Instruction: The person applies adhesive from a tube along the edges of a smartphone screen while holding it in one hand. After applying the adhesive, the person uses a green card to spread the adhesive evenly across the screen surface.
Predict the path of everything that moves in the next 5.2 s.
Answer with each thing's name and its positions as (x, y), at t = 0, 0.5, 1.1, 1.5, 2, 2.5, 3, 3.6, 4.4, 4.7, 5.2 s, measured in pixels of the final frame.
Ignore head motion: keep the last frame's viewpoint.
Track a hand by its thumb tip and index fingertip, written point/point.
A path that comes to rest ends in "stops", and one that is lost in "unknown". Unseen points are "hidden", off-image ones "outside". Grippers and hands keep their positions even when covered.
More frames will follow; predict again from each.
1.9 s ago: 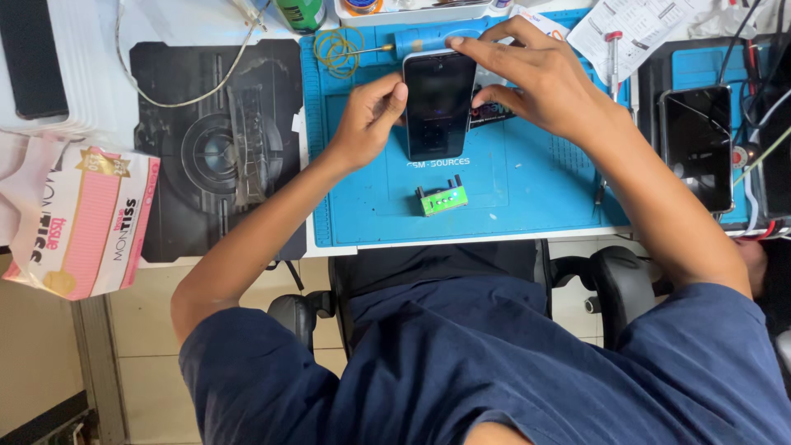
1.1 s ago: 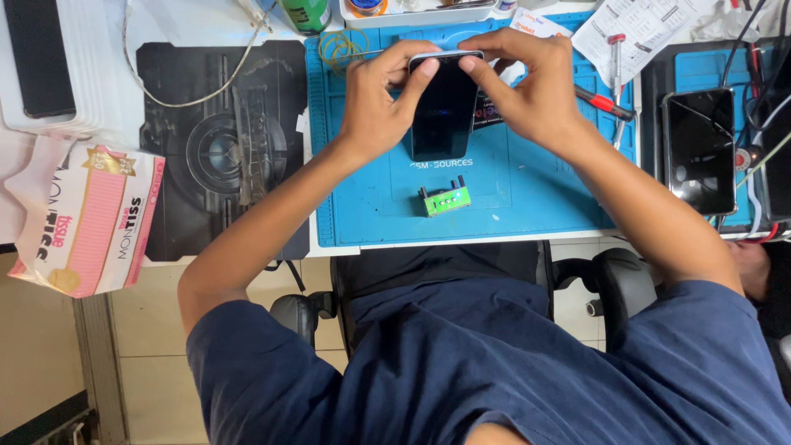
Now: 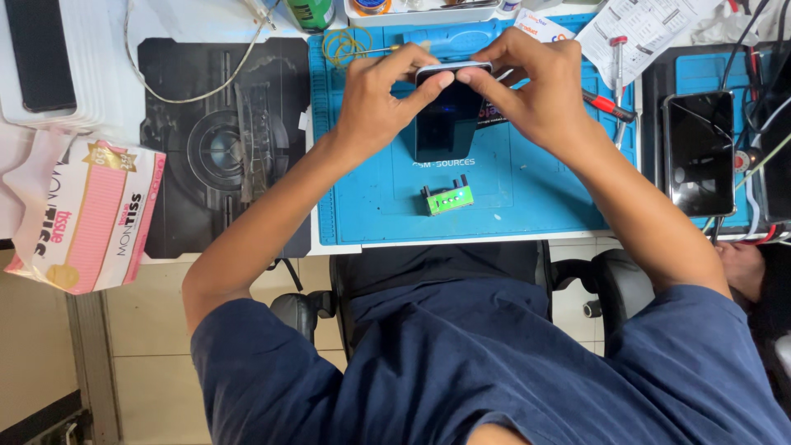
black smartphone with light blue frame: (449, 114) (444, 104) (446, 103) (441, 100) (438, 95) (426, 90) (424, 133) (438, 141) (457, 142) stops
small black fan with green circuit board: (447, 198) (447, 198) (447, 198) (447, 198) (447, 198) (447, 198) (447, 198) (447, 198) (457, 186) (465, 160) (401, 109)
left hand: (449, 80)/(436, 66) (426, 152)/(416, 37) (427, 170)/(410, 46) (429, 149)/(398, 44) (442, 158)/(388, 56) (432, 151)/(370, 62) (409, 167)/(393, 99) (417, 181)/(393, 120) (430, 179)/(413, 120) (421, 173)/(434, 98) (405, 138)/(390, 78)
right hand: (467, 74)/(484, 66) (465, 120)/(478, 31) (464, 168)/(474, 52) (466, 155)/(482, 53) (450, 155)/(480, 58) (464, 138)/(460, 68) (475, 126)/(463, 106) (464, 210)/(463, 164) (467, 203)/(470, 179) (469, 182)/(486, 138) (494, 67)/(505, 62)

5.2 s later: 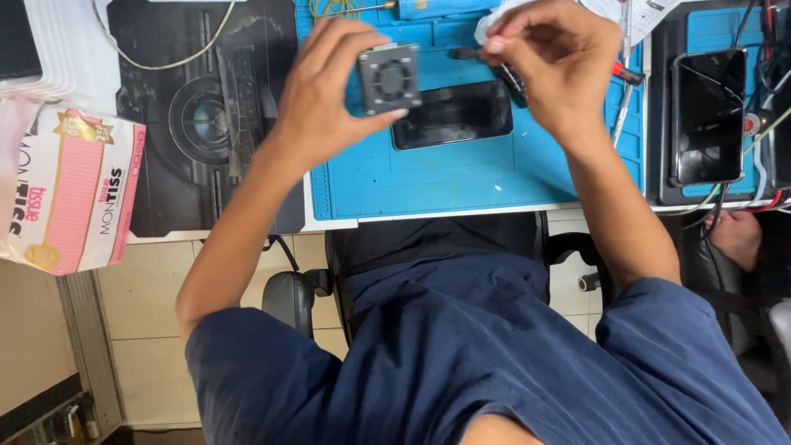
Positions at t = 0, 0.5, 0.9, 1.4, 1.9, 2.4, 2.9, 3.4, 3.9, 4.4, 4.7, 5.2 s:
black smartphone with light blue frame: (451, 115) (451, 115) (451, 115) (451, 115) (451, 115) (451, 115) (452, 88) (506, 21) outside outside outside outside
small black fan with green circuit board: (389, 80) (323, 91) (334, 53) stops
black adhesive tube: (510, 82) (520, 78) (562, 86) (503, 80) (489, 97) (459, 169) (499, 142) (614, 72) (594, 87) (561, 75) (549, 81) (546, 87)
small white tube cap: hidden hidden (565, 134) (443, 97) (403, 75) (397, 77) (391, 80) stops
left hand: (396, 113)/(378, 46) (336, 123)/(318, 76) (390, 137)/(365, 70) (443, 99)/(434, 98) (402, 76)/(398, 79) (382, 86)/(387, 59) (419, 157)/(425, 61) (496, 83)/outside (445, 26)/(547, 16) (429, 32)/(531, 14) (427, 36)/(531, 18) (433, 38)/(532, 19)
right hand: (490, 33)/(501, 27) (509, 104)/(538, 62) (578, 93)/(566, 70) (472, 100)/(485, 56) (465, 102)/(470, 75) (438, 171)/(450, 140) (471, 148)/(491, 122) (594, 77)/(600, 36) (538, 104)/(584, 51) (499, 81)/(547, 39) (488, 82)/(537, 42) (481, 87)/(531, 46)

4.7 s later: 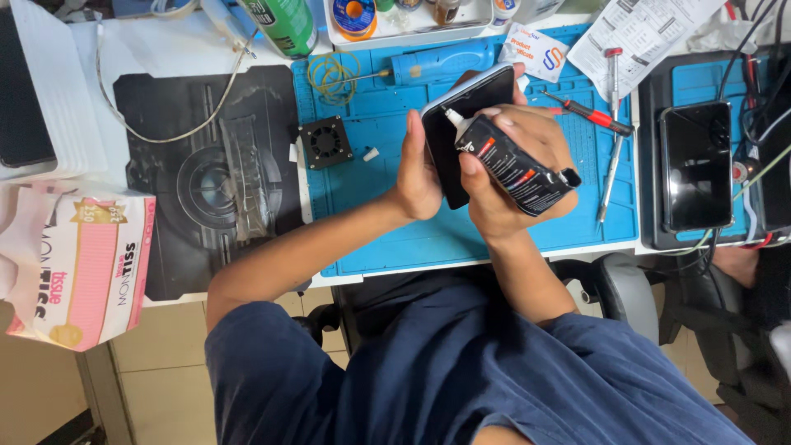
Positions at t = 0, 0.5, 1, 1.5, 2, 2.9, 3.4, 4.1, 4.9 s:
black smartphone with light blue frame: (467, 129) (462, 138) (457, 137) (456, 137) (458, 137) (459, 139) (461, 138) (462, 139) (450, 134)
right hand: (462, 157)/(503, 122) (456, 163)/(498, 127) (457, 162)/(493, 129) (456, 158)/(491, 131) (462, 158)/(497, 131) (472, 154)/(506, 128) (474, 151)/(508, 128) (477, 153)/(514, 129) (459, 166)/(490, 136)

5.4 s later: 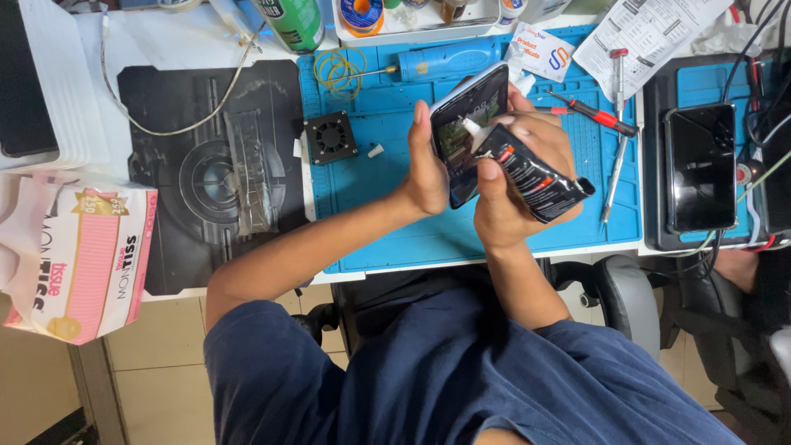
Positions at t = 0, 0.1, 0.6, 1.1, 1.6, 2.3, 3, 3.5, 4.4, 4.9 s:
black smartphone with light blue frame: (468, 130) (467, 128) (466, 122) (465, 123) (466, 118) stops
black adhesive tube: (530, 172) (526, 171) (518, 164) (519, 166) (519, 164) (519, 162) (515, 166) stops
left hand: (412, 103)/(504, 96) (411, 103)/(503, 90) (416, 102)/(499, 86) (416, 103)/(498, 90) (417, 100)/(496, 84) stops
right hand: (483, 164)/(514, 131) (476, 162)/(507, 132) (469, 150)/(501, 122) (472, 152)/(503, 122) (473, 151)/(504, 120) (472, 147)/(504, 119) (467, 155)/(498, 128) stops

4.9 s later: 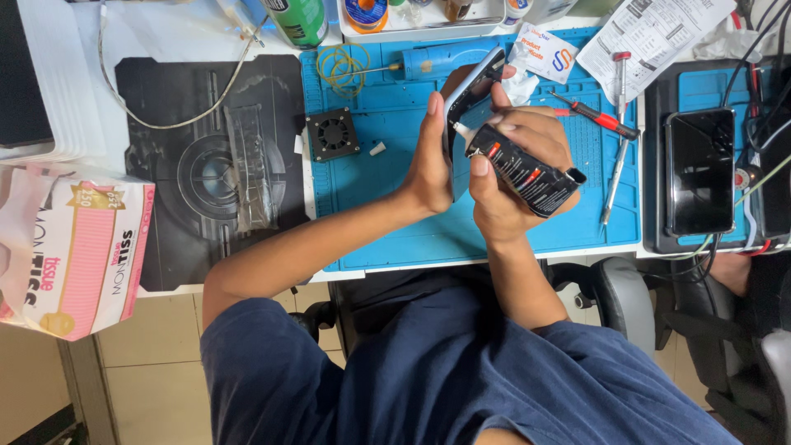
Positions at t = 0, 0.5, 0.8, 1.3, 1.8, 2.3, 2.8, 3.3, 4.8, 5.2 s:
black smartphone with light blue frame: (468, 112) (450, 103) (436, 84) (463, 98) (463, 87) (466, 88) (466, 89) (469, 92) stops
black adhesive tube: (522, 168) (544, 176) (579, 120) (662, 93) (526, 207) (520, 209) (523, 208) (526, 209) (533, 207) (526, 208)
left hand: (429, 98)/(499, 79) (382, 73)/(470, 63) (338, 60)/(429, 14) (347, 100)/(449, 35) (337, 103)/(436, 34) (353, 114)/(437, 68) (353, 111)/(440, 57) (347, 102)/(448, 32) (351, 108)/(445, 33) (349, 106)/(445, 48)
right hand: (474, 159)/(505, 127) (503, 162)/(538, 132) (576, 116)/(559, 82) (615, 97)/(631, 61) (475, 213)/(498, 177) (469, 210)/(494, 177) (468, 207)/(495, 177) (472, 208)/(498, 179) stops

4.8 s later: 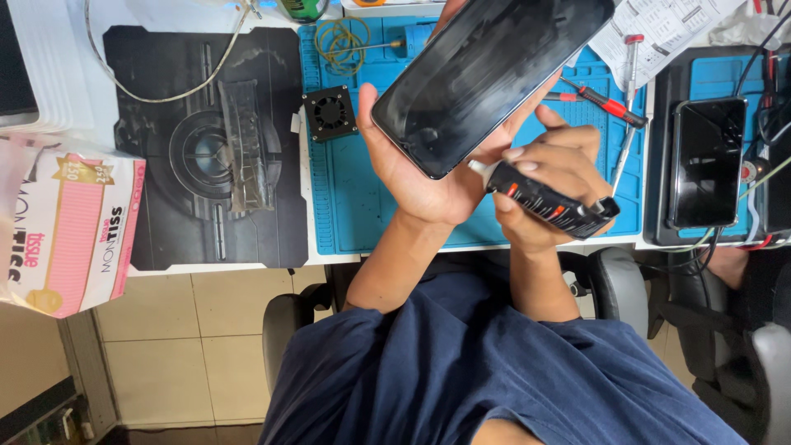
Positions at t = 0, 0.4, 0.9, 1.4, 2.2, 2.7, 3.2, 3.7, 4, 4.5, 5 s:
black smartphone with light blue frame: (491, 75) (489, 76) (487, 77) (487, 79) (485, 84) (481, 86) stops
black adhesive tube: (548, 200) (539, 200) (541, 199) (549, 194) (545, 198) (540, 202) (552, 196) (551, 197) (556, 195) (551, 199) (563, 193)
left hand: (355, 86)/(461, 3) (353, 83)/(461, 21) (354, 85)/(458, 15) (353, 85)/(464, 21) (350, 95)/(456, 31) (346, 87)/(457, 22) (350, 94)/(456, 33) (350, 92)/(456, 34) (352, 95)/(456, 39) (351, 96)/(458, 39) (359, 109)/(454, 44)
right hand: (488, 194)/(518, 165) (486, 193)/(515, 166) (485, 195)/(514, 162) (489, 188)/(518, 158) (488, 192)/(519, 162) (484, 193)/(512, 166) (493, 190)/(524, 160) (493, 187)/(523, 160) (497, 185)/(527, 158) (496, 188)/(526, 160) (504, 188)/(533, 158)

